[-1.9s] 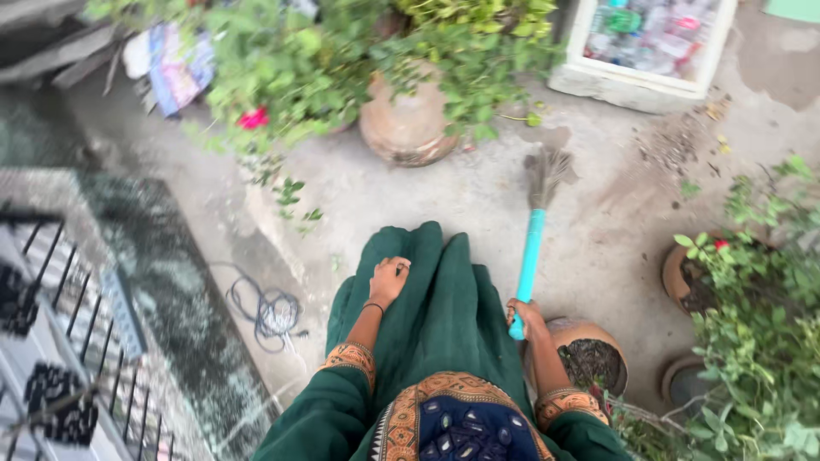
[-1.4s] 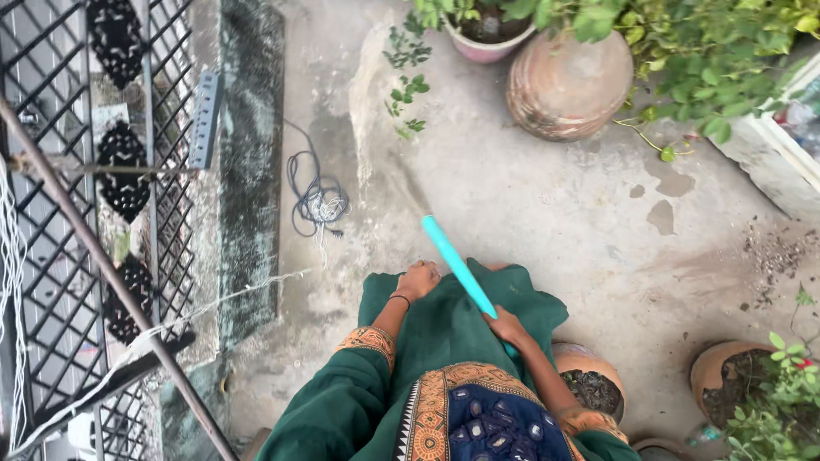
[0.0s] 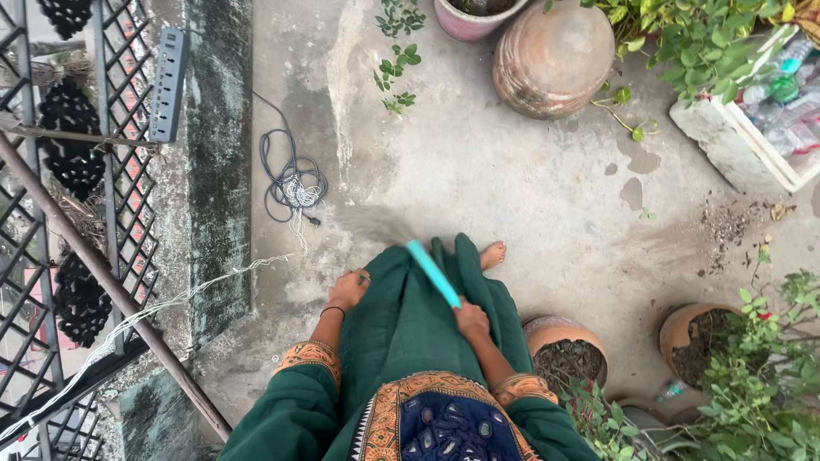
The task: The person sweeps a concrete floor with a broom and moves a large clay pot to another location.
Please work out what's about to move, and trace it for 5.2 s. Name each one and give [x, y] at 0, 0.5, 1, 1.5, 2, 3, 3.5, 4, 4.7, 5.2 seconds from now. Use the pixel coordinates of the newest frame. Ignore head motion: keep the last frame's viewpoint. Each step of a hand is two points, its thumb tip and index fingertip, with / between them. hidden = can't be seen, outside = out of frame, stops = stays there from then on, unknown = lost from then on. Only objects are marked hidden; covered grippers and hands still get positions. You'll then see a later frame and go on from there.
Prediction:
grass broom with turquoise handle: [420, 255] [555, 252] [524, 297] [546, 235] [423, 268] [442, 193] [582, 187] [589, 198] [728, 248] [646, 292]
left hand: [369, 282]/[368, 275] [409, 278]/[406, 269] [440, 289]/[432, 268] [489, 294]/[490, 263] [411, 269]/[391, 242] [441, 231]/[428, 203] [465, 224]/[453, 199] [516, 214]/[510, 185] [545, 200]/[543, 172] [593, 180]/[595, 155]
right hand: [450, 302]/[456, 297] [538, 318]/[559, 310] [545, 359]/[553, 347] [545, 315]/[563, 297] [461, 275]/[462, 273] [488, 247]/[491, 228] [575, 242]/[578, 247] [602, 276]/[612, 260] [708, 289]/[712, 296] [670, 339]/[668, 320]

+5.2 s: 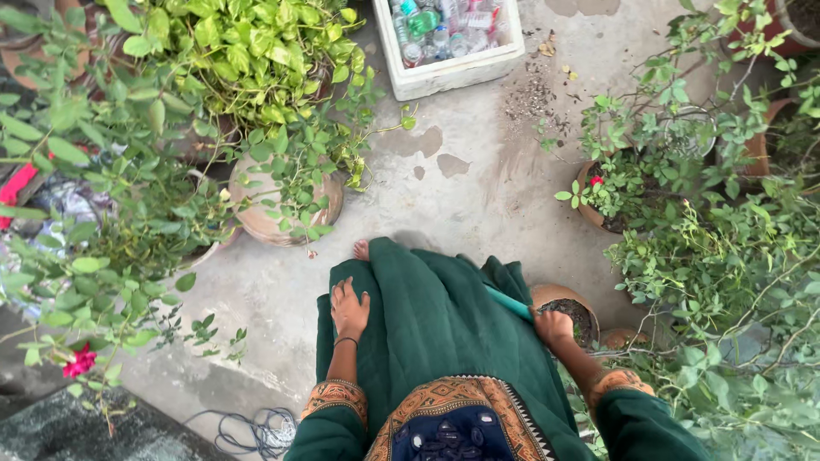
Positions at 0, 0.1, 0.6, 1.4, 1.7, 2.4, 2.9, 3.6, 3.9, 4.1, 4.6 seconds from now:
grass broom with turquoise handle: [493, 295] [483, 277] [531, 176] [493, 200] [536, 185] [545, 157] [586, 276] [545, 220] [553, 226] [556, 182] [509, 184]
left hand: [366, 293]/[349, 275] [370, 281]/[354, 262] [353, 258]/[342, 235] [381, 205]/[383, 183] [385, 178]/[386, 158] [398, 157]/[402, 139] [420, 151]/[424, 136] [426, 153]/[431, 137] [411, 160]/[416, 145] [413, 159]/[418, 143] [438, 185]/[461, 160]
right hand: [540, 311]/[529, 293] [541, 303]/[534, 293] [534, 260]/[551, 256] [459, 231]/[461, 234] [483, 258]/[488, 260] [497, 208]/[501, 210] [525, 303]/[527, 308] [479, 285]/[492, 287] [506, 236]/[508, 240] [506, 227]/[510, 230] [463, 191]/[468, 195]

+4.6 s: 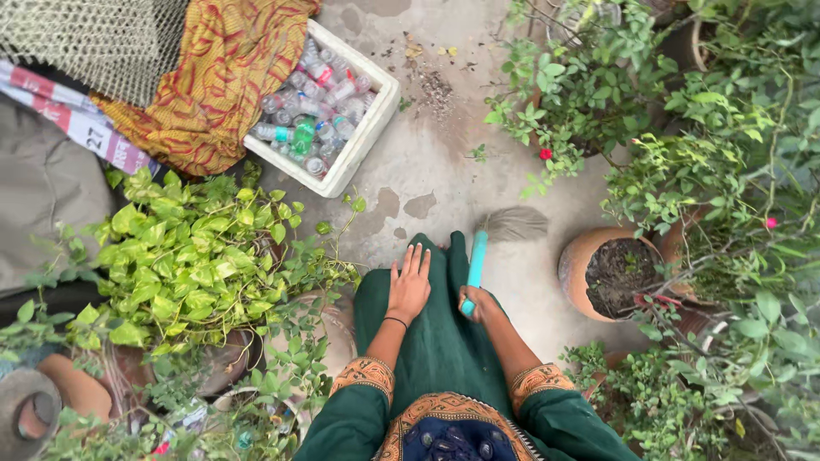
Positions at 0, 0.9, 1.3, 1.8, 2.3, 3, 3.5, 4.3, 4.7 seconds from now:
grass broom with turquoise handle: [479, 245] [435, 332] [463, 218] [484, 345] [508, 256] [529, 361] [531, 200] [465, 345] [486, 234]
left hand: [424, 283]/[425, 250] [408, 323]/[391, 301] [419, 382]/[389, 381] [475, 392]/[448, 416] [497, 433]/[472, 456] [513, 416]/[482, 422] [517, 420]/[486, 423] [521, 384]/[491, 377] [523, 407]/[492, 408]
right hand: [447, 281]/[454, 284] [483, 315]/[486, 302] [516, 245]/[527, 230] [553, 302]/[551, 296] [569, 268]/[580, 248] [583, 328]/[574, 309] [571, 232]/[586, 219] [536, 327]/[533, 309] [543, 276]/[552, 262]

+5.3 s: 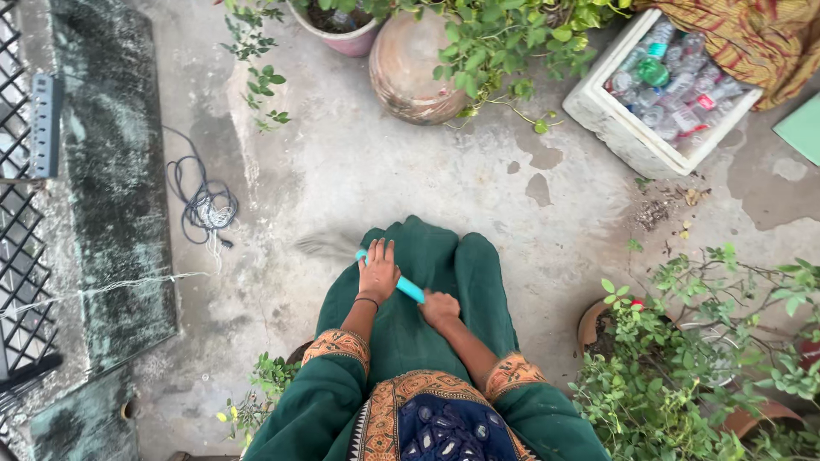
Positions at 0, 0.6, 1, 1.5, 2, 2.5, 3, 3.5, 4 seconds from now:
grass broom with turquoise handle: [368, 259] [486, 218] [286, 291] [303, 240] [304, 157] [175, 175] [317, 173] [185, 188] [353, 179]
left hand: [395, 270]/[390, 242] [355, 298]/[338, 277] [332, 318]/[310, 302] [269, 330]/[246, 319] [243, 264]/[225, 245] [213, 253]/[199, 235] [173, 229]/[169, 209] [180, 213]/[181, 189] [174, 216]/[177, 195]
right hand: [419, 304]/[426, 292] [475, 277]/[483, 285] [363, 305]/[359, 284] [354, 267]/[362, 251] [320, 224]/[334, 229] [231, 196]/[239, 186] [286, 217]/[295, 225] [227, 241]/[238, 221] [328, 230]/[344, 236]

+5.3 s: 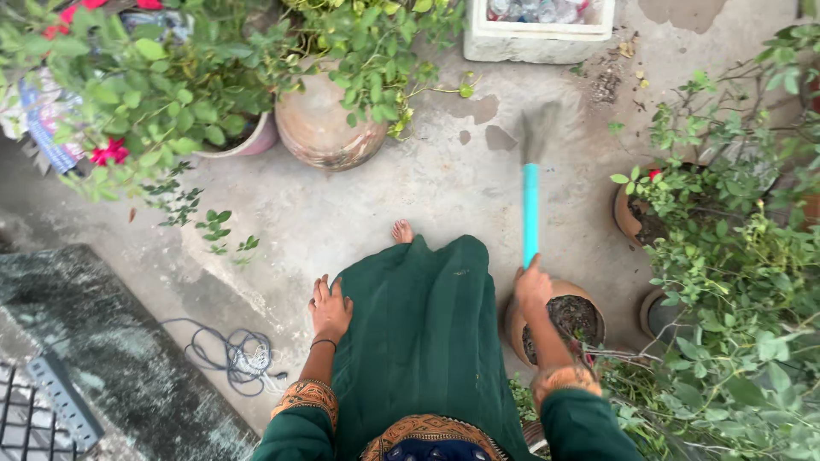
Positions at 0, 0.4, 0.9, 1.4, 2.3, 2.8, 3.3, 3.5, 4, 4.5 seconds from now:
grass broom with turquoise handle: [530, 183] [407, 271] [526, 159] [527, 144] [575, 129] [575, 175] [539, 173] [527, 189] [616, 107] [520, 118]
left hand: [349, 299]/[339, 278] [407, 235]/[401, 211] [392, 218]/[385, 197] [427, 194]/[419, 174] [440, 185]/[431, 164] [448, 168]/[440, 146] [459, 163]/[450, 139] [464, 170]/[456, 147] [417, 209]/[399, 190] [364, 244]/[340, 226]
right hand: [520, 264]/[540, 253] [458, 281]/[448, 267] [551, 219]/[563, 215] [552, 227]/[563, 214] [589, 217]/[604, 199] [611, 227]/[621, 216] [594, 240]/[602, 220] [587, 238]/[588, 219] [604, 158]/[604, 172] [510, 167]/[505, 175]

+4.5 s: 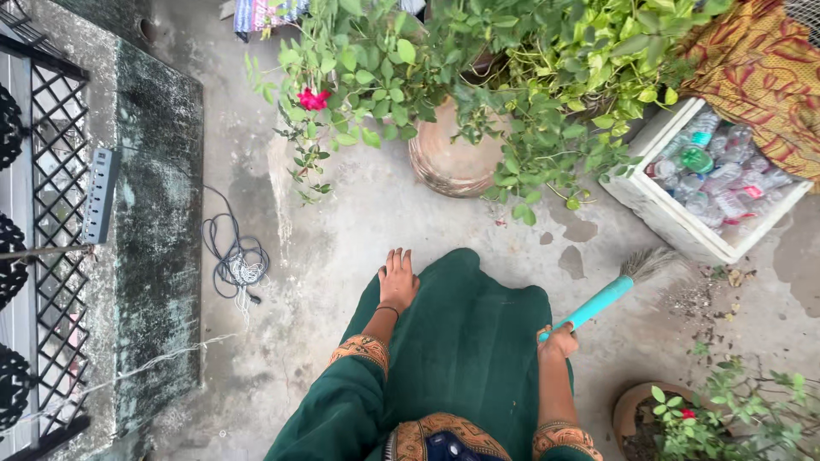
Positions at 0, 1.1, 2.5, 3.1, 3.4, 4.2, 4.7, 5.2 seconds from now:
grass broom with turquoise handle: [614, 289] [550, 260] hidden hidden hidden hidden hidden hidden
large round clay pot: [463, 145] [463, 145] [371, 184] [346, 191] [336, 180] [311, 162] [306, 157] [291, 127]
left hand: [414, 282]/[407, 254] [402, 155]/[413, 156] [319, 208]/[333, 197] [332, 236]/[344, 226] [319, 223]/[329, 217] [302, 194]/[294, 196] [306, 178]/[290, 178] [305, 147]/[286, 164]
right hand: [575, 320]/[566, 322] [539, 210]/[543, 209] [432, 158]/[423, 155] [398, 202]/[393, 196] [388, 193]/[383, 187] [356, 172]/[368, 162] [343, 166]/[359, 151] [340, 129]/[344, 118]

